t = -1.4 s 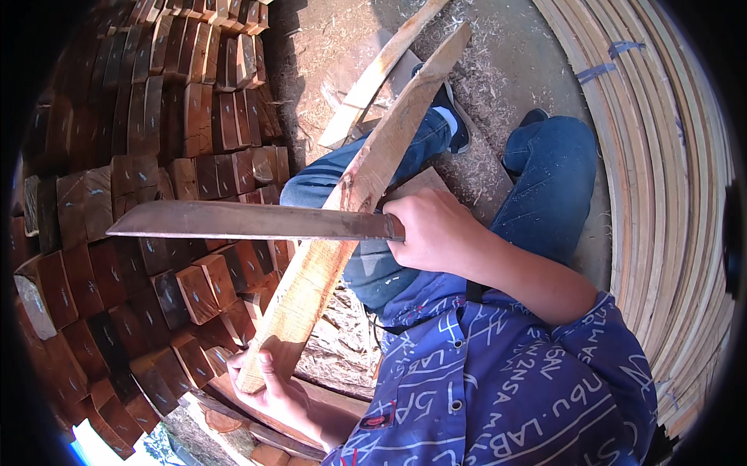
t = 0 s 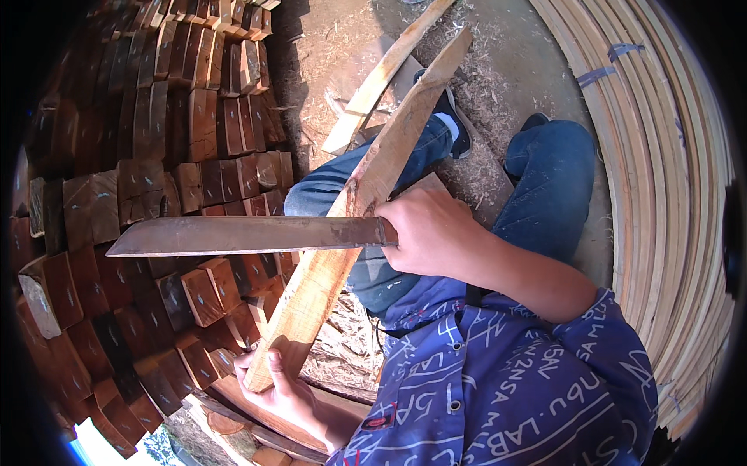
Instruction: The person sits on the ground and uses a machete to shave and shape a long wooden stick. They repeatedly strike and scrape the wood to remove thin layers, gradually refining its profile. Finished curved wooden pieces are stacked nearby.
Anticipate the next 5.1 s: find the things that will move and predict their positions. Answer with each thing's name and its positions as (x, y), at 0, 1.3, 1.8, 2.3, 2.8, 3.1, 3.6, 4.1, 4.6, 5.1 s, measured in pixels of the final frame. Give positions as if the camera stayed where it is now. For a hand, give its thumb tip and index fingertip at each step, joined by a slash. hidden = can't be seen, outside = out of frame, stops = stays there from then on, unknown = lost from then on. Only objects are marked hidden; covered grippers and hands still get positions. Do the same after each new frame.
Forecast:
machete with wooden handle: (280, 234) (350, 148) (355, 145) (435, 92) (445, 104) (337, 146) (328, 208) (355, 118) (323, 218) (326, 205)
long tapered wooden stick with a knot: (356, 200) (351, 206) (354, 210) (355, 209) (360, 191) (359, 192) (364, 185) (356, 198) (360, 192) (359, 206)
right hand: (398, 230)/(403, 225) (428, 177)/(429, 174) (434, 179)/(439, 175) (488, 134)/(493, 129) (445, 160)/(461, 161) (426, 196)/(440, 197) (441, 203)/(442, 199) (445, 163)/(455, 162) (434, 210)/(434, 206) (437, 201)/(436, 195)

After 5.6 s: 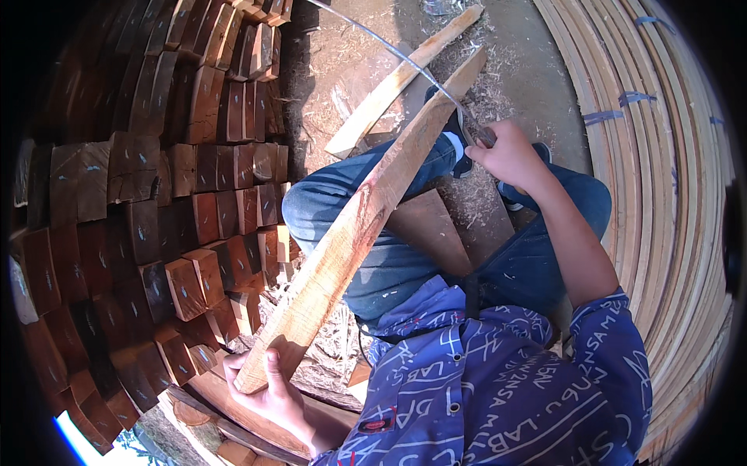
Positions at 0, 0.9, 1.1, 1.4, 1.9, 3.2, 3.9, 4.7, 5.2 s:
machete with wooden handle: (426, 75) (472, 152) (381, 187) (369, 254) (474, 170) (403, 200) (361, 225) (356, 265) (354, 298)
long tapered wooden stick with a knot: (368, 210) (403, 282) (404, 284) (398, 281) (414, 293) (399, 261) (392, 247) (398, 270) (400, 282)
left hand: (270, 348)/(255, 359) (358, 393)/(355, 397) (358, 391)/(358, 396) (356, 382)/(358, 389) (372, 395)/(375, 399) (345, 386)/(340, 387) (344, 377)/(319, 380) (359, 370)/(338, 379) (368, 376)/(349, 383)
right hand: (473, 153)/(486, 154) (477, 277)/(498, 277) (461, 297)/(474, 283) (469, 286)/(479, 279) (512, 254)/(524, 257) (477, 276)/(484, 271) (460, 263)/(466, 254) (467, 291)/(474, 284) (467, 314)/(473, 305)

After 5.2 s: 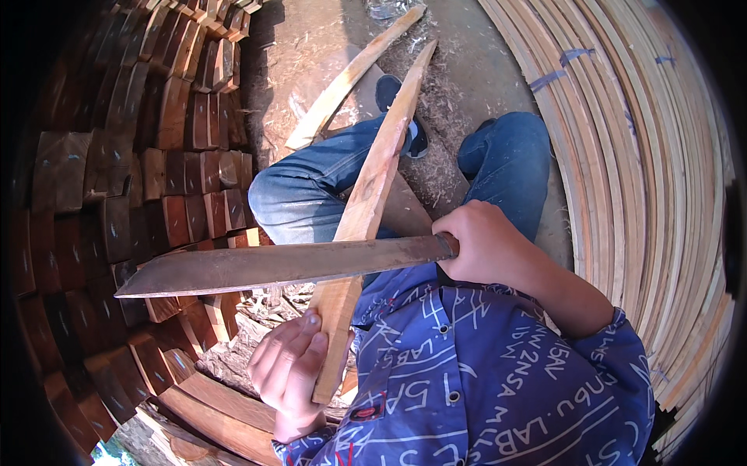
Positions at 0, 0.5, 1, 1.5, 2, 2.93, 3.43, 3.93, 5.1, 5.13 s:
machete with wooden handle: (321, 260) (340, 234) (423, 138) (326, 265) (313, 247) (332, 251) (321, 244) (322, 268) (351, 204) (363, 179)
long tapered wooden stick with a knot: (361, 216) (367, 213) (368, 216) (370, 195) (374, 195) (374, 215) (374, 201) (367, 216) (360, 209) (357, 208)
left hand: (343, 333)/(322, 337) (346, 334)/(329, 338) (349, 338)/(332, 337) (348, 342)/(321, 338) (349, 335)/(323, 336) (361, 330)/(339, 331) (358, 331)/(330, 334) (356, 332)/(332, 331) (336, 322)/(310, 323) (334, 321)/(308, 321)
right hand: (442, 260)/(446, 251) (456, 250)/(462, 244) (482, 207)/(489, 203) (452, 256)/(457, 241) (433, 269)/(445, 256) (451, 250)/(450, 232) (445, 249)/(446, 234) (438, 255)/(437, 239) (470, 216)/(472, 199) (471, 213)/(472, 196)

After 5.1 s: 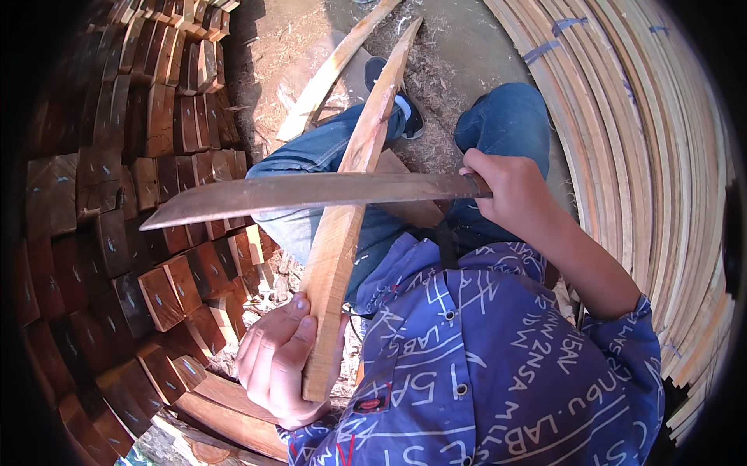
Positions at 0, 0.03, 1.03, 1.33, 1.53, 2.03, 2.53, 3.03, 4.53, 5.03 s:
machete with wooden handle: (344, 189) (355, 161) (364, 125) (343, 165) (356, 129) (357, 132) (353, 135) (340, 140) (342, 143) (352, 147)
long tapered wooden stick with a knot: (351, 192) (348, 192) (345, 174) (345, 182) (339, 170) (340, 165) stops
left hand: (337, 314)/(309, 318) (335, 313)/(307, 316) (328, 304)/(301, 307) (332, 311)/(305, 314) (318, 303)/(290, 309) (311, 303)/(285, 309) (314, 304)/(286, 313) (307, 303)/(279, 311) (305, 336)/(276, 316) (292, 354)/(261, 339)
right hand: (471, 190)/(471, 172) (471, 187)/(471, 169) (472, 160)/(467, 147) (463, 167)/(451, 155) (463, 159)/(453, 145) (458, 154)/(446, 140) (457, 154)/(442, 144) (445, 157)/(430, 147) (453, 164)/(445, 154) (460, 150)/(453, 126)

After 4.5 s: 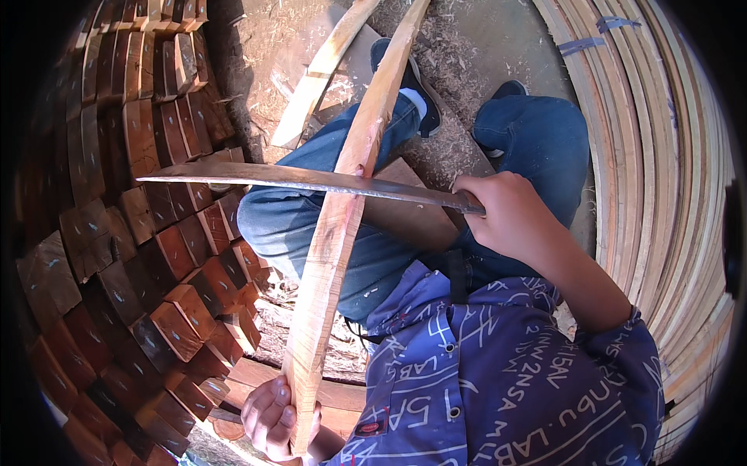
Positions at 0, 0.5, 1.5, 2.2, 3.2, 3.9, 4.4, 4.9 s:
machete with wooden handle: (344, 184) (356, 200) (347, 234) (361, 181) (319, 277) (344, 208) (331, 258) (328, 263)
long tapered wooden stick with a knot: (342, 212) (341, 206) (342, 200) (356, 239) (327, 287) (330, 298) (334, 290) (330, 289)
left hand: (320, 413)/(294, 407) (311, 426)/(284, 422) (310, 418)/(287, 414) (335, 391)/(329, 389) (333, 386)/(323, 384) (339, 405)/(327, 398) (339, 403)/(330, 404) (329, 389)/(322, 392)
right hand: (473, 215)/(466, 201) (484, 203)/(480, 180) (459, 294)/(471, 265) (458, 217)/(472, 204) (440, 289)/(444, 271) (467, 237)/(483, 227) (461, 261)/(472, 246) (453, 260)/(465, 247)

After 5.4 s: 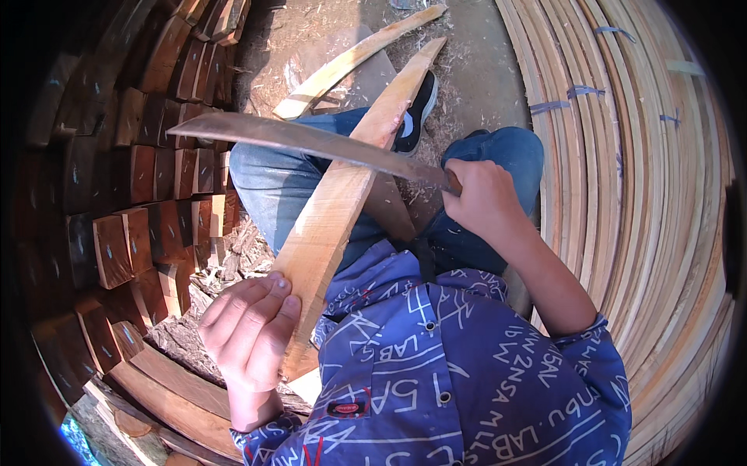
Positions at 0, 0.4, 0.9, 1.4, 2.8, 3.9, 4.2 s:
machete with wooden handle: (344, 149) (396, 111) (302, 163) (289, 192) (366, 179) (313, 209) (299, 206)
long tapered wooden stick with a knot: (347, 183) (350, 165) (356, 141) (365, 171) (377, 210) (354, 182) (331, 183)
left hand: (300, 308)/(296, 303) (289, 299)/(280, 296) (296, 298)/(265, 298) (317, 298)/(294, 305) (358, 329)/(343, 328) (335, 316)/(304, 306) (299, 292)/(268, 284)
right hand: (447, 192)/(454, 184) (459, 181)/(466, 183) (402, 199)/(406, 188) (404, 217)/(412, 211) (464, 216)/(472, 211) (421, 247)/(432, 238) (416, 218)/(421, 205)

